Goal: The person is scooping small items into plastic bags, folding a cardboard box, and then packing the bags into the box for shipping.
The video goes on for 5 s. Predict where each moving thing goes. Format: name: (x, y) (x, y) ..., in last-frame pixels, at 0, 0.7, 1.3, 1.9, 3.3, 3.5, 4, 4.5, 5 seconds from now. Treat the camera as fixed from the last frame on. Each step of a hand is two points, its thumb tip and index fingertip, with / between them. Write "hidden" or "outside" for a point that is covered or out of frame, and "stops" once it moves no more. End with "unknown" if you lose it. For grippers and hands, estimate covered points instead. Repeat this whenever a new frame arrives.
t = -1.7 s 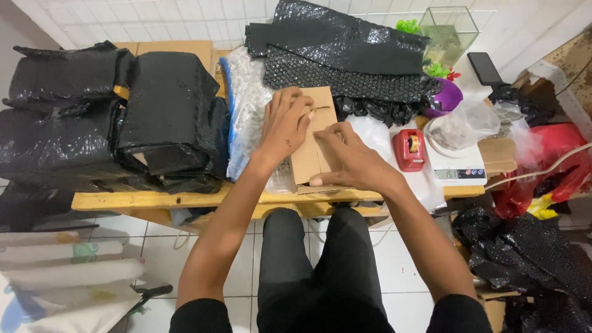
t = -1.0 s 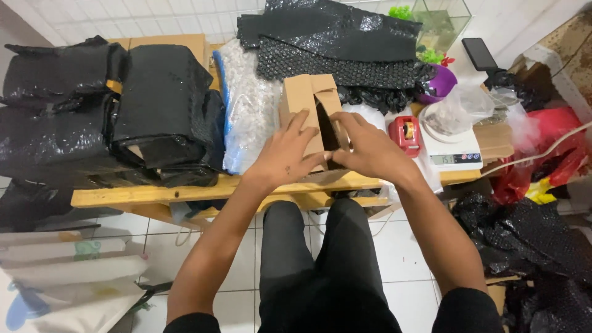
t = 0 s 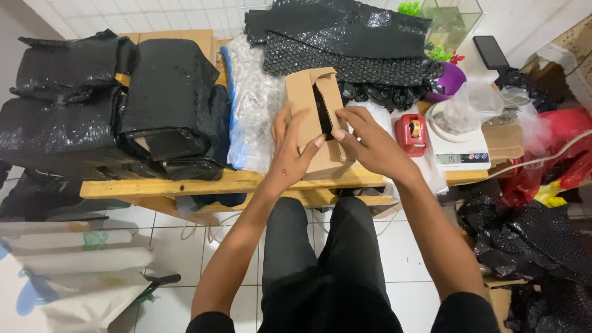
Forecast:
small brown cardboard box: (317, 120) (319, 122) (317, 123) (342, 93) (330, 123) (326, 123) (326, 123) (331, 126) (325, 129)
left hand: (324, 137)/(310, 108) (317, 128)/(306, 102) (311, 126)/(307, 106) (344, 143)/(308, 87) (296, 132)/(288, 118) (293, 134)/(287, 123) (309, 134)/(299, 112) (350, 149)/(323, 128) (338, 184)/(327, 156)
right hand: (336, 133)/(336, 112) (330, 111)/(335, 109) (322, 97)/(322, 85) (372, 84)/(414, 41) (367, 122)/(371, 114) (370, 127)/(382, 109) (348, 134)/(357, 108) (348, 138)/(342, 90) (342, 100)/(334, 76)

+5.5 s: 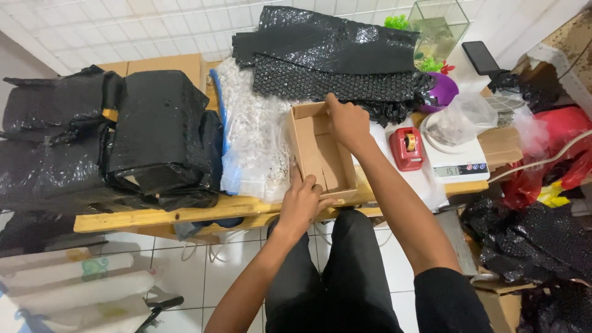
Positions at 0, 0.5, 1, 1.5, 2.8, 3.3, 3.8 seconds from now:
left hand: (335, 200)/(316, 192) (334, 200)/(316, 194) (335, 202)/(324, 188) (337, 204)/(324, 194) (326, 205)/(328, 200) (327, 207)/(332, 189) (325, 204)/(329, 187)
right hand: (333, 115)/(331, 108) (337, 114)/(338, 109) (327, 121)/(319, 105) (321, 119)/(320, 109) (323, 112)/(320, 105) (341, 109)/(335, 99) (342, 109)/(338, 99)

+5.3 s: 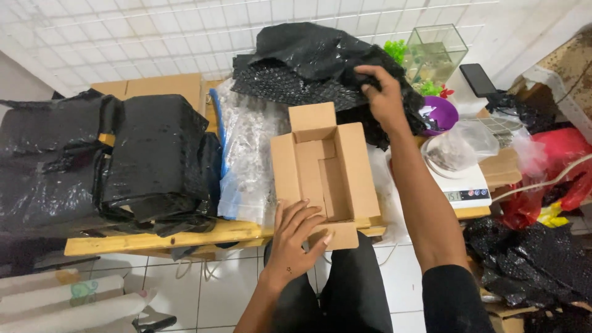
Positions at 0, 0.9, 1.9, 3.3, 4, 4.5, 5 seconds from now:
small brown cardboard box: (324, 176) (324, 189) stops
black bubble wrap sheets: (319, 68) (310, 80) (283, 83) (283, 117) stops
black plastic bag: hidden hidden hidden (342, 133) (348, 163) (363, 178) (360, 190)
left hand: (329, 234)/(326, 222) (259, 85)/(248, 82) (244, 81)/(189, 67) (294, 126)/(285, 108) (286, 182)/(276, 140) (297, 171)/(298, 162) (312, 194)/(315, 176)
right hand: (366, 88)/(357, 71) (372, 85)/(373, 72) (354, 90)/(356, 71) (403, 123)/(395, 117) (422, 127)/(416, 127) (439, 130)/(433, 127) (423, 136)/(421, 133)

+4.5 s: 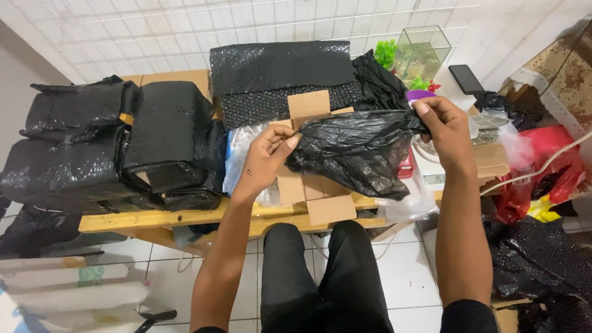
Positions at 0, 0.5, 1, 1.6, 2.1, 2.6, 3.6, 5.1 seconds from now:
black plastic bag: (353, 148) (350, 157) (343, 158) (336, 139) (340, 125) (343, 125) (337, 123) (347, 162)
left hand: (294, 138)/(296, 132) (307, 156)/(310, 141) (299, 161)/(292, 124) (290, 150)/(286, 124) (298, 146)/(271, 113) (304, 164)/(308, 133) (285, 146)/(281, 132) (308, 185)/(290, 128)
right hand: (420, 105)/(416, 104) (406, 111)/(405, 109) (414, 101)/(413, 104) (396, 114)/(417, 95) (375, 140)/(372, 128) (378, 135)/(375, 126) (396, 142)/(396, 129) (375, 130)/(375, 118)

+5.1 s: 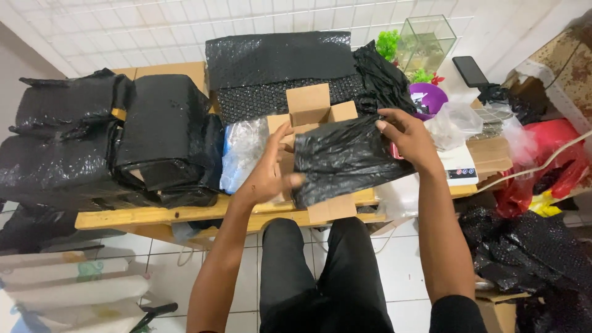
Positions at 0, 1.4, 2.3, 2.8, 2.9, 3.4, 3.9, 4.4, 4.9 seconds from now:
black plastic bag: (348, 157) (348, 157) (343, 149) (353, 143) (353, 142) (344, 152) (357, 152) (366, 149) (367, 147)
left hand: (308, 183)/(290, 122) (308, 137)/(307, 138) (305, 124)/(306, 129) (305, 116)/(306, 121) (303, 114)/(306, 119) (312, 118)/(308, 120) (319, 117)/(319, 119) (327, 125)/(317, 126) (321, 158)/(339, 138)
right hand: (377, 124)/(378, 111) (405, 115)/(405, 104) (358, 145)/(364, 134) (313, 198)/(308, 191) (316, 200)/(311, 194) (368, 131)/(374, 116) (394, 130)/(400, 116) (421, 105)/(433, 111) (405, 96)/(421, 96)

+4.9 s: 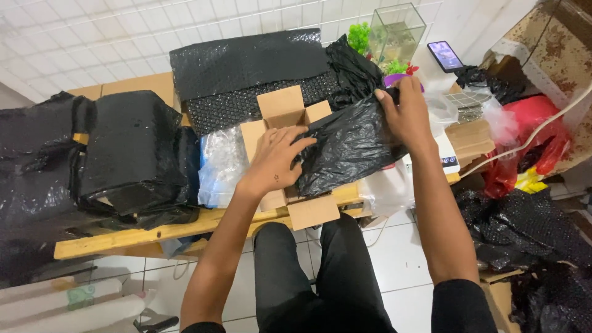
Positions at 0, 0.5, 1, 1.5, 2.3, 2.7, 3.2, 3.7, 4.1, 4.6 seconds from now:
black plastic bag: (346, 146) (335, 148) (343, 146) (344, 141) (338, 141) (334, 141) (334, 139) (338, 143) stops
clear bag of small items: (440, 111) (440, 111) (440, 111) (440, 111) (429, 119) (426, 120) (435, 114) (436, 124) (447, 123) (443, 123)
left hand: (298, 163)/(314, 141) (298, 179)/(307, 141) (316, 168)/(326, 138) (306, 181)/(325, 139) (376, 148)/(383, 133) (384, 139)/(383, 129) (403, 131)/(398, 110) (421, 107)/(421, 97) (441, 104)/(434, 94) (427, 101)/(436, 91)
right hand: (377, 91)/(394, 90) (355, 95)/(365, 94) (387, 101)/(397, 88) (378, 134)/(383, 115) (413, 123)/(445, 98) (417, 119)/(425, 116) (434, 108)/(438, 113) (429, 115)/(438, 112) (457, 107)/(451, 107) (457, 110)/(455, 98)

